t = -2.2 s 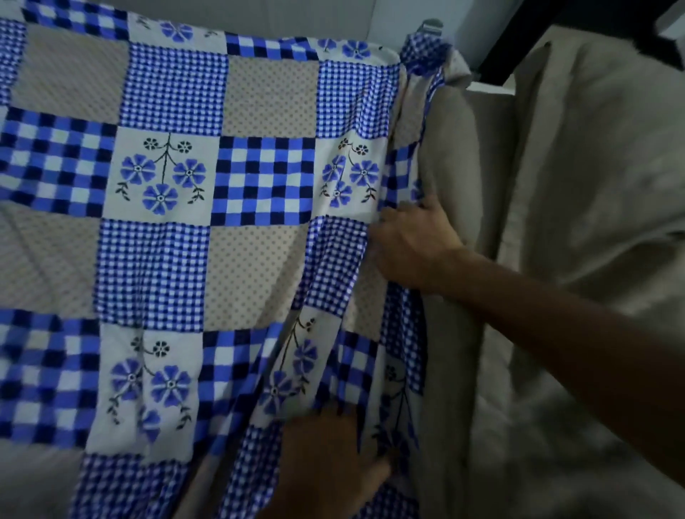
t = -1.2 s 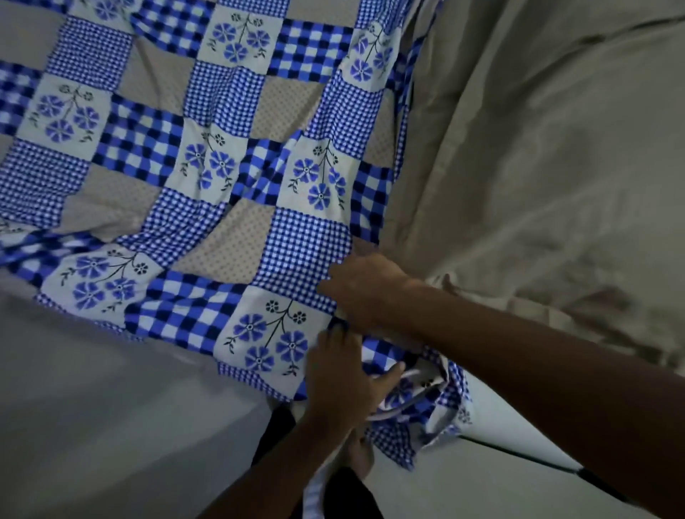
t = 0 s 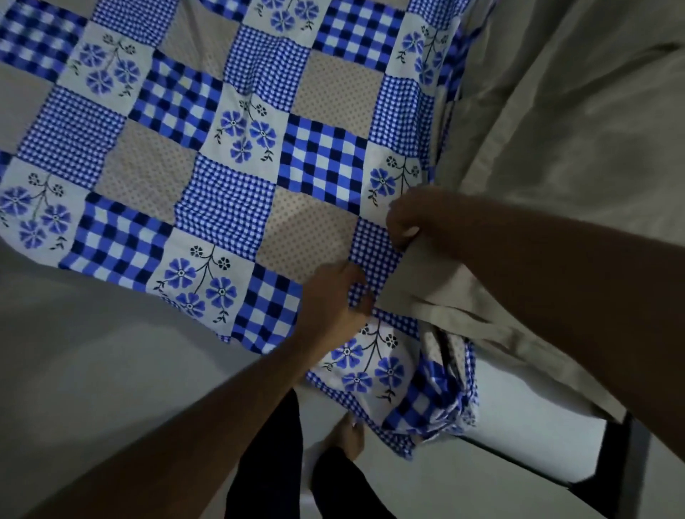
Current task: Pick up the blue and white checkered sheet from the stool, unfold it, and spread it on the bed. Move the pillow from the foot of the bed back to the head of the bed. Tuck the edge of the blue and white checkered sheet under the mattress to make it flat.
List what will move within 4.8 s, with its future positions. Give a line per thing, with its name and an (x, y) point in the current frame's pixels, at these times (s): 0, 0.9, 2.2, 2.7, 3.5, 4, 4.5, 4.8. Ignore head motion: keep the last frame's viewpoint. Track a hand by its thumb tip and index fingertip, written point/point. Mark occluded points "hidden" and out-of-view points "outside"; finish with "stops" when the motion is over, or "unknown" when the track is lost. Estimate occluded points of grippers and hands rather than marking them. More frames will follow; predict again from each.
blue and white checkered sheet: (230, 171) outside outside outside outside outside (361, 48) (408, 149)
beige pillow stack: (589, 161) (550, 225) (520, 223) (536, 156) (239, 132) (256, 145) (223, 88) (223, 88)
left hand: (369, 291)/(364, 285) (562, 50)/(496, 85) (604, 62)/(552, 88) outside outside outside (391, 213)/(397, 199) (455, 269)/(435, 250)
right hand: (407, 237)/(412, 230) outside outside outside outside/(294, 15) outside/(293, 40) (421, 248)/(460, 242) (428, 319)/(430, 317)

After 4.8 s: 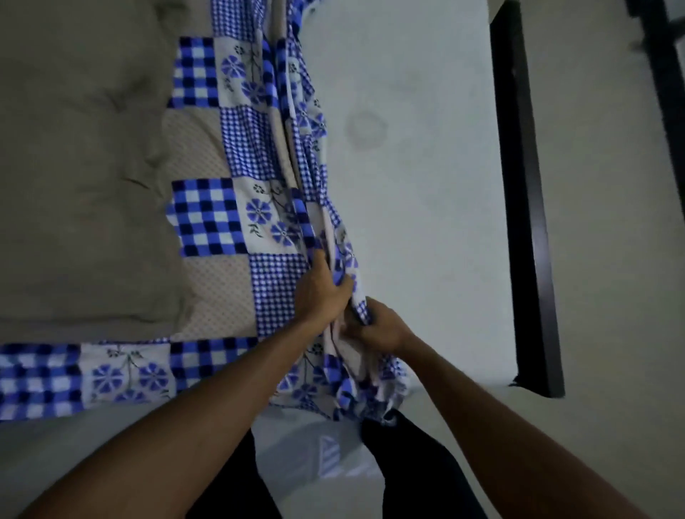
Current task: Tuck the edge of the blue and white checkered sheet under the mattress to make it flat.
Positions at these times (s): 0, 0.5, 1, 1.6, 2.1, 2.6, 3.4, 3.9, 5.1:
blue and white checkered sheet: (252, 203) (371, 237) (382, 198) (406, 180) (391, 160) (382, 162) (341, 147) (376, 119) (468, 21)
left hand: (350, 273)/(329, 262) (480, 298)/(479, 292) (472, 261)/(470, 252) (468, 144)/(449, 150) (445, 95)/(452, 118) (465, 125)/(445, 133) (396, 91)/(384, 107) (435, 89)/(421, 100) (527, 44)/(533, 42)
right hand: (342, 327)/(349, 319) (554, 326)/(552, 349) (528, 265)/(535, 251) (509, 149)/(513, 156) (504, 208)/(488, 213) (482, 110)/(462, 93) (380, 11)/(362, 11) (423, 32)/(417, 37) outside

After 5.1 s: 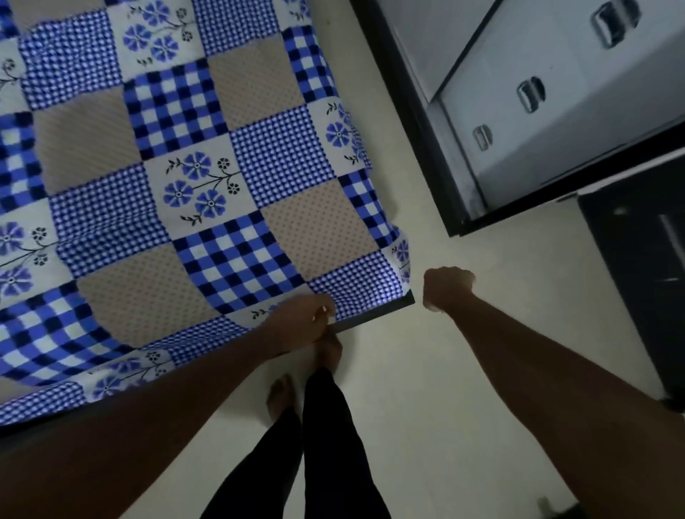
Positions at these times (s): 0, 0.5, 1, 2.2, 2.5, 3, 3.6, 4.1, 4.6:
blue and white checkered sheet: (171, 171) (183, 142) (197, 153) (139, 126) (111, 116) (56, 138) outside outside outside
left hand: (325, 310)/(331, 317) (322, 242)/(318, 203) (333, 266)/(339, 227) (316, 244)/(317, 216) (166, 194)/(151, 176) outside outside outside outside
right hand: (437, 299)/(437, 284) (393, 222)/(386, 234) (394, 253)/(401, 241) (250, 141)/(255, 118) (287, 174)/(299, 152) (13, 249)/(5, 245) outside outside outside

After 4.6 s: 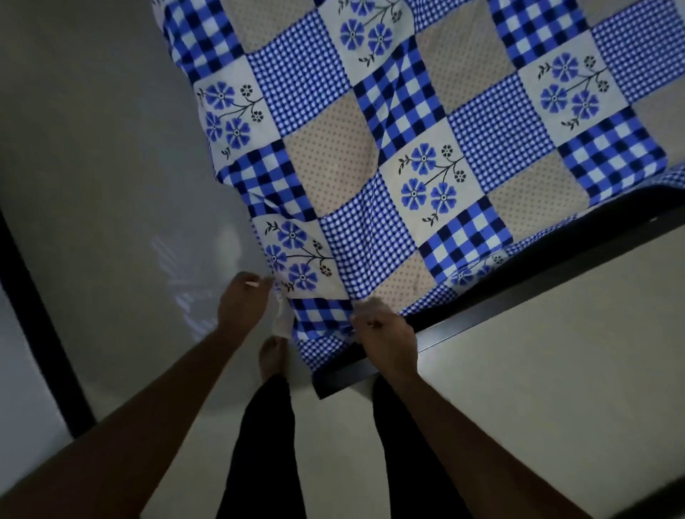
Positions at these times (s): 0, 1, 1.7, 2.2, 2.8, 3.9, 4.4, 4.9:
blue and white checkered sheet: (407, 128) (389, 144) (386, 154) (398, 126) (436, 107) (372, 124) (353, 136) (340, 130)
left hand: (274, 278)/(265, 285) (301, 326)/(290, 323) (369, 267)/(367, 263) (407, 265)/(416, 223) (455, 206)/(464, 170) (290, 287)/(323, 271) (287, 248)/(293, 236) (267, 243)/(273, 248)
right hand: (354, 313)/(360, 326) (332, 340)/(341, 338) (444, 278)/(431, 285) (457, 299)/(447, 297) (530, 248)/(513, 256) (331, 344)/(318, 345) (315, 346)/(304, 337) (319, 356)/(311, 346)

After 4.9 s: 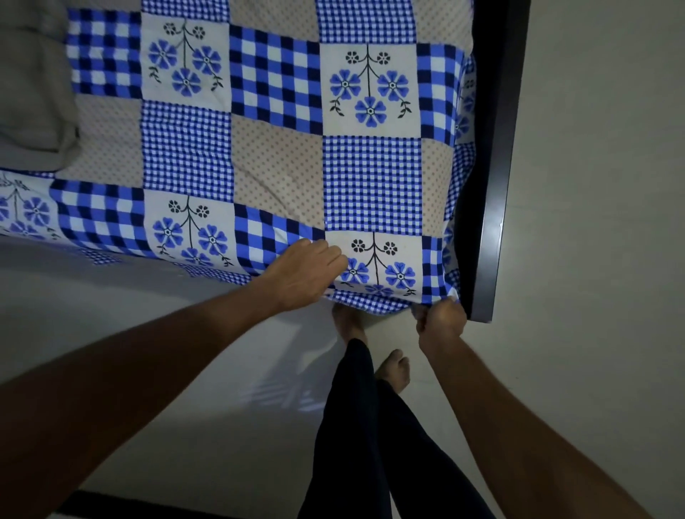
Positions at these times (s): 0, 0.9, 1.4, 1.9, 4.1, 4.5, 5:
blue and white checkered sheet: (257, 144) (224, 139) (215, 128) (257, 113) outside outside (221, 215)
beige pillow stack: (32, 86) (32, 86) (32, 86) (32, 86) outside (281, 47) (284, 145)
left hand: (319, 275)/(327, 272) (267, 285)/(260, 293) (302, 186)/(295, 155) (386, 260)/(378, 214) outside outside (340, 250)/(354, 233)
right hand: (449, 298)/(434, 301) (267, 203)/(273, 168) (302, 268)/(297, 264) (394, 229)/(407, 199) outside outside (456, 252)/(453, 243)

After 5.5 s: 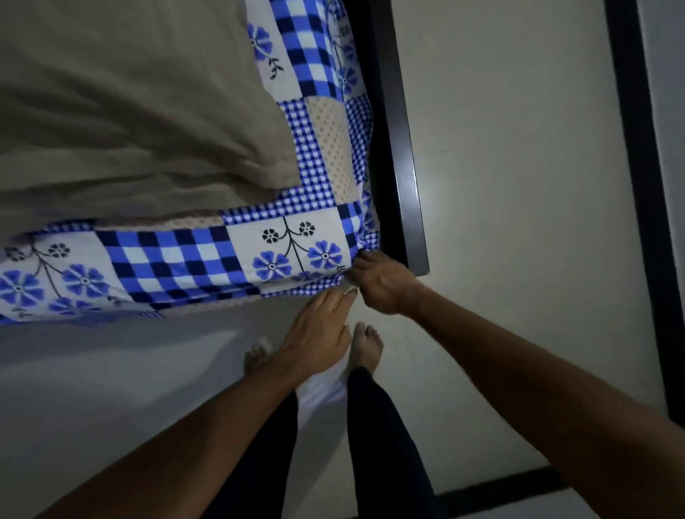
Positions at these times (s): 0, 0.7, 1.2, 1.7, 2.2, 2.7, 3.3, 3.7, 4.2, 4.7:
blue and white checkered sheet: (193, 251) (203, 251) (208, 252) (216, 250) (222, 254) (248, 251) (299, 179) (289, 159) (275, 128) (268, 115)
left hand: (343, 329)/(349, 291) (346, 308)/(338, 273) (359, 308)/(340, 270) (354, 307)/(339, 267) (375, 296)/(347, 262) (383, 242)/(353, 231) (380, 197)/(371, 212) (366, 179)/(361, 206) (364, 167)/(339, 170) (366, 150)/(329, 159)
right hand: (365, 290)/(347, 268) (353, 293)/(341, 266) (365, 291)/(345, 264) (352, 271)/(339, 256) (366, 243)/(345, 233) (383, 209)/(365, 215) (366, 187)/(354, 191) (366, 168)/(346, 176) (369, 157)/(348, 170) (363, 152)/(349, 161)

